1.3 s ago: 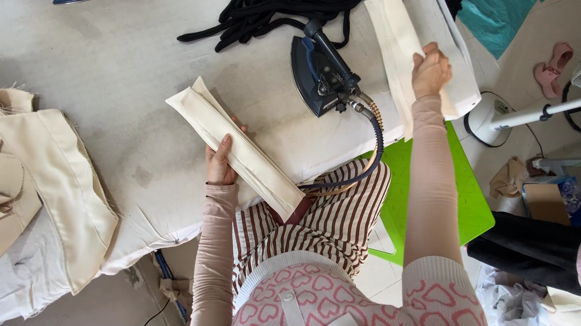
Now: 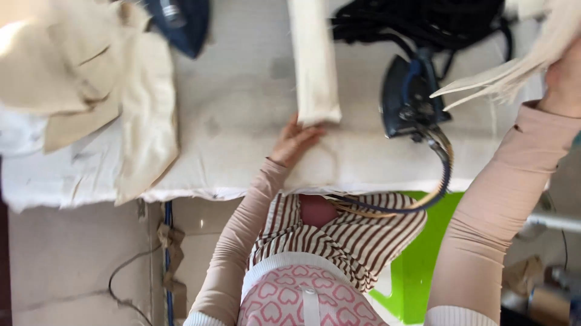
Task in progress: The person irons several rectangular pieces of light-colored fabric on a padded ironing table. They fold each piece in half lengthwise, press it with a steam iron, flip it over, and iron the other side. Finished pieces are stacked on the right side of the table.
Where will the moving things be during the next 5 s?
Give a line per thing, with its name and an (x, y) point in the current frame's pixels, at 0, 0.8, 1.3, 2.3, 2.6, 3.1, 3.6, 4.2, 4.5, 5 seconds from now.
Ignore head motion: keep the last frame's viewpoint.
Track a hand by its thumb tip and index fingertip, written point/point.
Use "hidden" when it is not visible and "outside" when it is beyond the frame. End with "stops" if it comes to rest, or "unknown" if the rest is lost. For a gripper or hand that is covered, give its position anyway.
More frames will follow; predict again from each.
bundle of folded cream fabric strips: (313, 54) (296, 39) (296, 39) hidden hidden hidden hidden hidden hidden hidden
dark steam iron with hoses: (411, 95) (409, 93) (413, 94) (417, 108) (362, 89) (371, 78) (272, 113) (335, 102) (423, 93) (418, 94)
single cream fabric panel: (148, 113) (150, 109) (166, 107) (309, 106) (304, 107) (297, 103) (297, 103) (297, 103) (297, 103) (303, 112)
left hand: (315, 131)/(308, 111) (190, 83)/(163, 71) (163, 72)/(175, 78) (243, 119)/(235, 109) (275, 146)/(275, 123) (255, 162)/(253, 141) (196, 175)/(199, 163) (222, 169)/(221, 160) (259, 152)/(258, 149) (233, 138)/(238, 135)
right hand: outside (435, 71)/(451, 54) (429, 66)/(439, 70) (433, 97)/(436, 101) (366, 70)/(377, 76) (366, 55)/(386, 64) (257, 123)/(272, 110) (329, 81)/(348, 87) (440, 61)/(448, 75) (344, 119)/(341, 115)

